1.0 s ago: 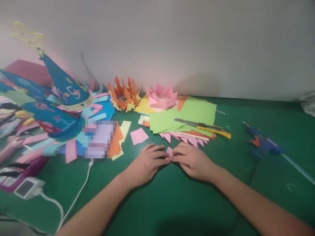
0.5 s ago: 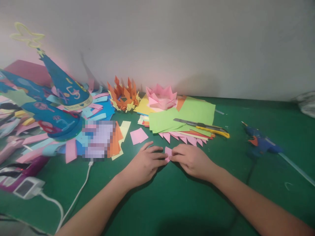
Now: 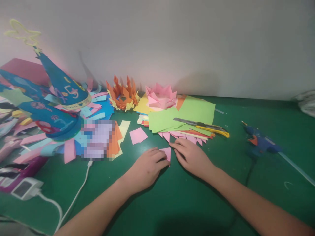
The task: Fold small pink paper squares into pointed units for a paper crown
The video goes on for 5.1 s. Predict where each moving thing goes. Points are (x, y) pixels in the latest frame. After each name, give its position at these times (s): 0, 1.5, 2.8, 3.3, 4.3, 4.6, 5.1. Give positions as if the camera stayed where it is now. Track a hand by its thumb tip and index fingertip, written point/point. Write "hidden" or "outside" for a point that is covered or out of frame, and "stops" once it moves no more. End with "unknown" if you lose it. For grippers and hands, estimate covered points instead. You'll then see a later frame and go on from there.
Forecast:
left hand: (172, 167)/(181, 167) (168, 169)/(183, 165) (169, 169)/(184, 165) (167, 162)/(177, 163) stops
right hand: (186, 152)/(178, 149) (182, 155)/(179, 157) (185, 158)/(182, 160) (180, 161)/(177, 157) (179, 158)/(178, 161) stops

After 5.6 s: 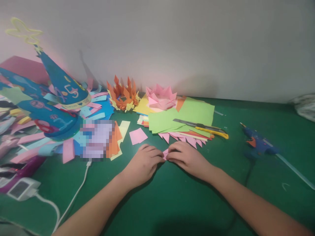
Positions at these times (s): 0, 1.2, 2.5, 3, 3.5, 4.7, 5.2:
left hand: (168, 163)/(176, 166) (174, 161)/(174, 164) (172, 159)/(173, 159) (173, 159)/(173, 159) (174, 158)/(175, 160) (176, 166)/(179, 162) (174, 164)/(178, 161)
right hand: (180, 161)/(177, 162) (178, 162)/(177, 163) (180, 158)/(178, 160) (180, 159)/(178, 161) (181, 156)/(178, 157) (179, 156)/(175, 156) (179, 155)/(176, 155)

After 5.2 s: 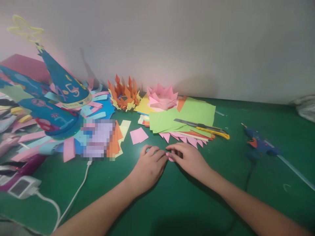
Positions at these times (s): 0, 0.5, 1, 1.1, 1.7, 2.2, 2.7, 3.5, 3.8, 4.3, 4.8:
right hand: (179, 155)/(177, 155) (181, 156)/(181, 161) (179, 157)/(180, 160) (180, 157)/(181, 161) (181, 160)/(180, 162) (181, 160)/(181, 162) stops

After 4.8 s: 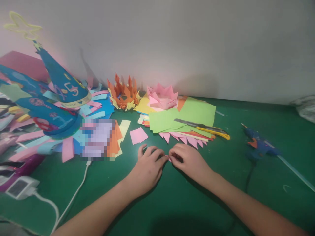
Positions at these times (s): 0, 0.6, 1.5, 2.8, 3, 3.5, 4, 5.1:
left hand: (171, 166)/(180, 162) (172, 165)/(178, 161) (173, 165)/(177, 162) (169, 163)/(175, 160) (167, 162)/(176, 159) (172, 165)/(175, 165) (171, 163)/(179, 162) (175, 160)/(175, 162)

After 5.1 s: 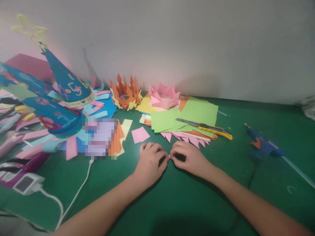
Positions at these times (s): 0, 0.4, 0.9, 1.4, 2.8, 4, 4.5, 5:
left hand: (177, 159)/(176, 162) (177, 159)/(175, 161) (177, 159)/(176, 159) (176, 159)/(176, 158) (183, 159)/(179, 155) (179, 162)/(172, 155) (180, 162)/(173, 155) (181, 157)/(178, 157)
right hand: (184, 159)/(182, 161) (184, 159)/(182, 161) (183, 157)/(181, 158) (183, 158)/(182, 161) (182, 158)/(183, 152) (180, 160)/(177, 161) (181, 162)/(180, 166) (183, 160)/(182, 164)

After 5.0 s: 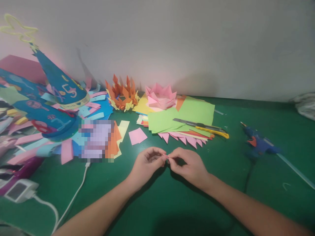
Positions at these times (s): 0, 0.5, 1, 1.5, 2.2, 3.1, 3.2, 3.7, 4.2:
folded pink paper piece: (167, 157) (166, 158) (168, 158) (165, 159) (168, 156) (167, 154) (168, 156) (213, 147) (206, 142)
left hand: (178, 158)/(175, 158) (178, 158)/(175, 160) (178, 157)/(176, 162) (175, 160)/(172, 161) (174, 154)/(171, 159) (174, 156)/(171, 159) (176, 160)/(175, 162) (157, 147)/(158, 138) (157, 147)/(158, 142)
right hand: (180, 161)/(179, 165) (180, 164)/(179, 168) (181, 162)/(180, 168) (176, 161)/(179, 165) (179, 154)/(179, 161) (178, 156)/(179, 162) (184, 156)/(183, 162) (231, 154)/(229, 158) (223, 149)/(217, 148)

